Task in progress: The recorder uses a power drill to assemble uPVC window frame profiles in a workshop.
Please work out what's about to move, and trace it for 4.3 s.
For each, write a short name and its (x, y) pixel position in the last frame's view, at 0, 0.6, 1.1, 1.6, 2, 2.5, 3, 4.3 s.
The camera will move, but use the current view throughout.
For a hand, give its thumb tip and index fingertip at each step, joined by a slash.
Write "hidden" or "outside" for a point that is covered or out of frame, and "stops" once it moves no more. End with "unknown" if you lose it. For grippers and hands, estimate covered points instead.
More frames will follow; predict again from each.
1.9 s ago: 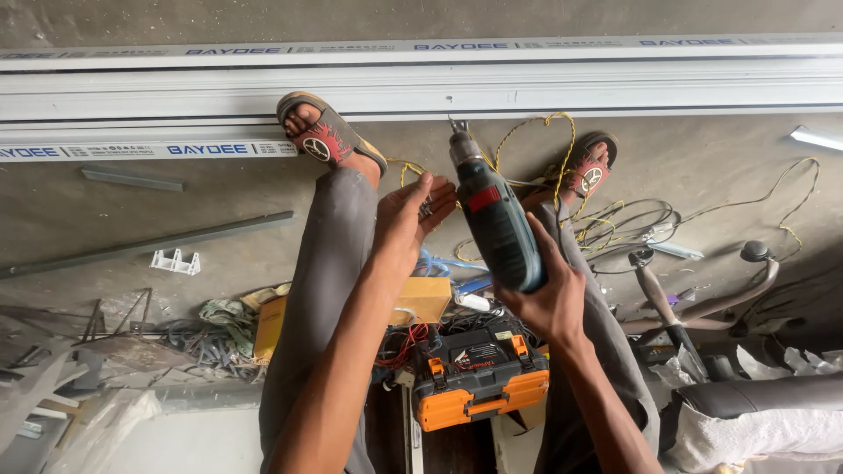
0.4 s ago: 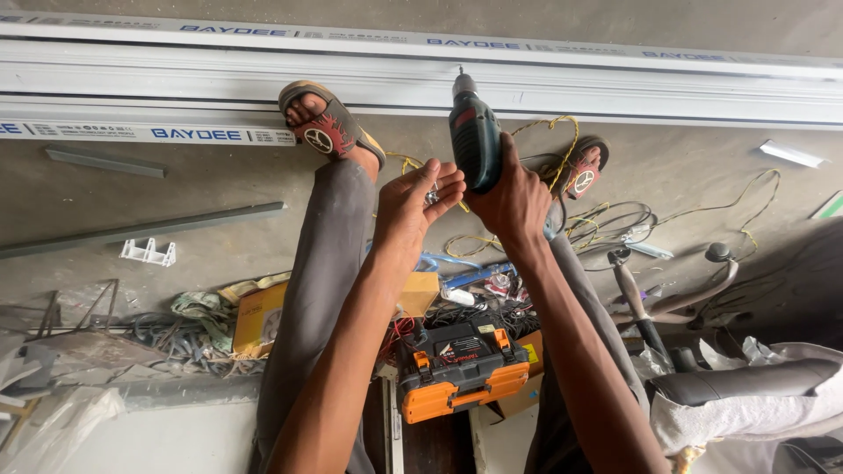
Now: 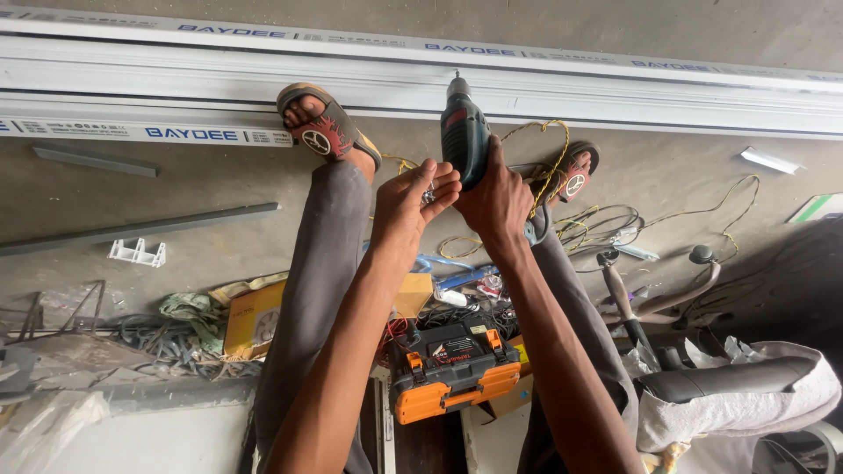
teal corded power drill: (464, 137) (466, 150) (477, 253) (353, 315) (328, 319) (240, 350) (37, 375) outside
left hand: (431, 162)/(447, 170) (424, 171)/(448, 176) (380, 241)/(410, 249) (267, 317)/(270, 303) (197, 347)/(229, 326) (127, 292)/(149, 297) (44, 214)/(69, 216) outside/(22, 185)
right hand: (453, 183)/(500, 135) (464, 199)/(496, 142) (479, 310)/(507, 247) (371, 384)/(386, 304) (344, 391)/(368, 315) (243, 422)/(277, 350) (11, 455)/(70, 383) outside/(3, 323)

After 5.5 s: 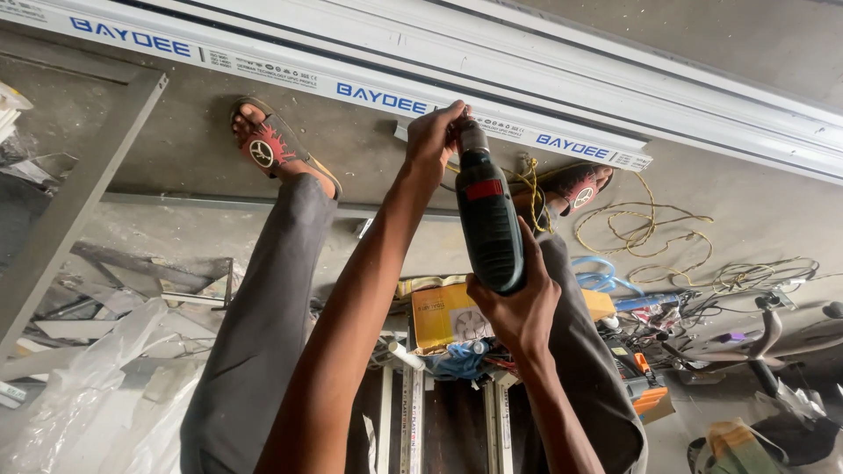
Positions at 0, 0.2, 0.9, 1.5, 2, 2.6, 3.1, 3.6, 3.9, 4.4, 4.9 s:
teal corded power drill: (487, 213) (486, 183) (487, 147) (487, 144) (496, 154) (496, 141) (503, 148) (516, 236) (497, 277) (480, 285) (477, 285)
left hand: (462, 104)/(465, 110) (460, 92)/(468, 95) (454, 88)/(471, 77) (448, 103)/(465, 99) (432, 205)/(431, 211) (432, 183)/(447, 182) (441, 180)/(440, 173) (435, 163)/(443, 159) (421, 158)/(424, 161) (422, 159)/(428, 168) (430, 162)/(432, 167)
right hand: (477, 279)/(523, 218) (480, 245)/(520, 184) (481, 207)/(515, 145) (483, 200)/(517, 142) (500, 205)/(526, 149) (496, 190)/(522, 140) (501, 203)/(533, 140) (511, 291)/(543, 236) (500, 340)/(532, 271) (484, 346)/(515, 276) (479, 342)/(512, 276)

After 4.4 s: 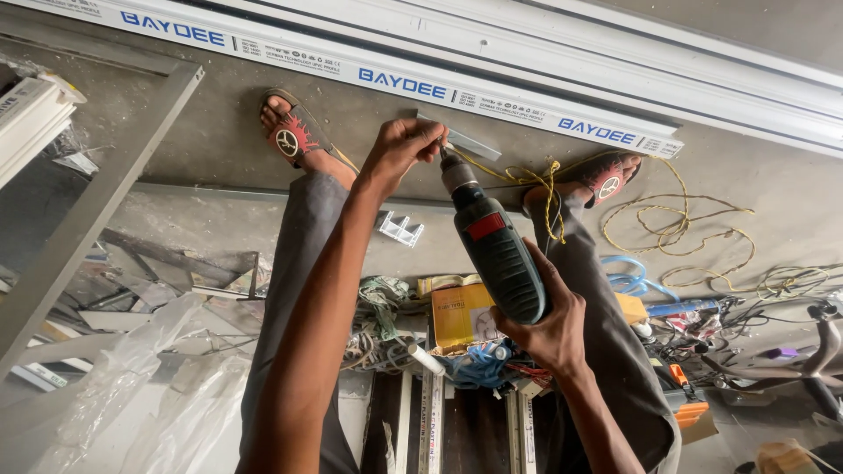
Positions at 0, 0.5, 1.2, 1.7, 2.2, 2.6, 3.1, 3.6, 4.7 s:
teal corded power drill: (495, 246) (492, 248) (480, 206) (543, 112) (549, 102) (542, 91) (540, 93) (554, 79) (625, 275)
left hand: (439, 126)/(445, 136) (447, 131)/(449, 138) (437, 125)/(443, 139) (427, 154)/(434, 163) (432, 152)/(438, 161) (427, 164)/(434, 173) (430, 157)/(435, 167) (427, 162)/(433, 170) (471, 178)/(441, 203)
right hand: (499, 308)/(531, 238) (494, 305)/(529, 239) (473, 263)/(514, 200) (536, 174)/(575, 111) (542, 163)/(583, 101) (532, 147)/(570, 90) (532, 146)/(562, 103) (547, 131)/(574, 90) (613, 309)/(635, 290)

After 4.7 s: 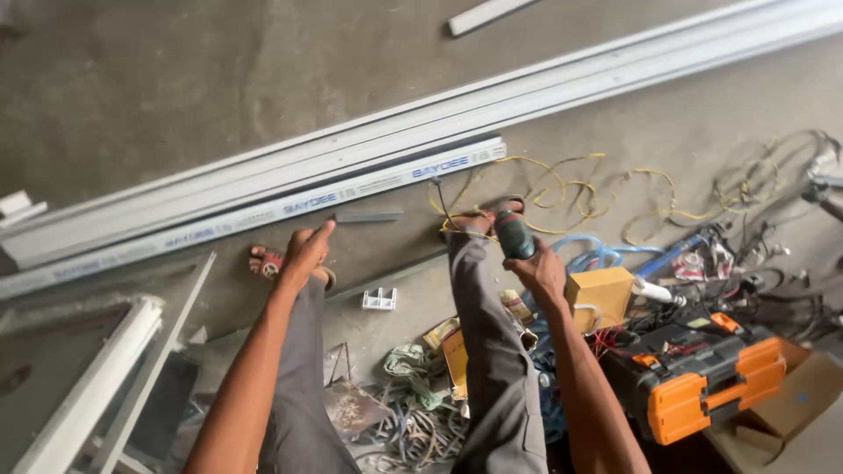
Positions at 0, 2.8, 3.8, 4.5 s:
teal corded power drill: (514, 234) outside outside outside
left hand: (328, 226)/(319, 252) (646, 153)/(622, 164) (799, 40)/(790, 44) (808, 42)/(801, 49)
right hand: (505, 265)/(527, 241) outside (742, 151)/(741, 151) outside

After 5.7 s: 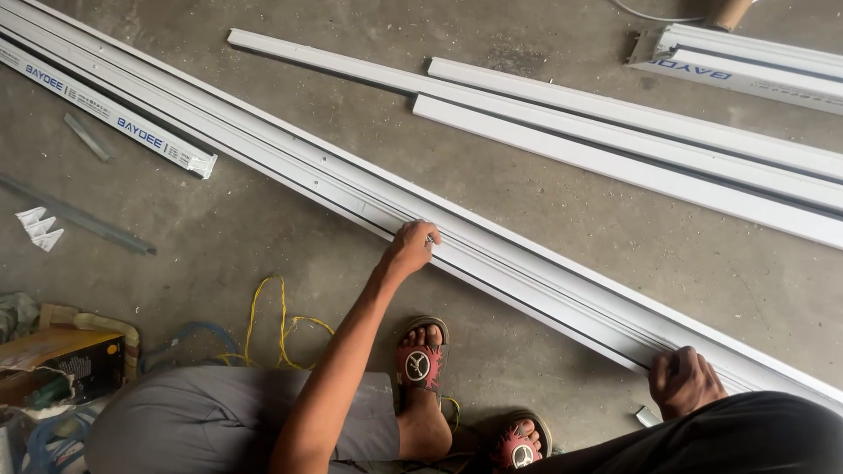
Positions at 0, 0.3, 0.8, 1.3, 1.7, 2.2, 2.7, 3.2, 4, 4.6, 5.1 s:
handful of small silver screws: (429, 238) (429, 233) (440, 235) (474, 243) stops
short steel reinforcement channel: (648, 417) (648, 417) (648, 417) (648, 417) (648, 417) outside outside outside outside outside outside
left hand: (430, 244)/(436, 241) (429, 234)/(438, 231) (422, 237)/(438, 228) (600, 383)/(613, 362) (595, 386)/(605, 371) (592, 385)/(598, 371) stops
right hand: (670, 362)/(678, 376) (682, 351)/(691, 363) (682, 365)/(691, 379) (655, 404)/(666, 411) outside outside outside outside outside outside outside

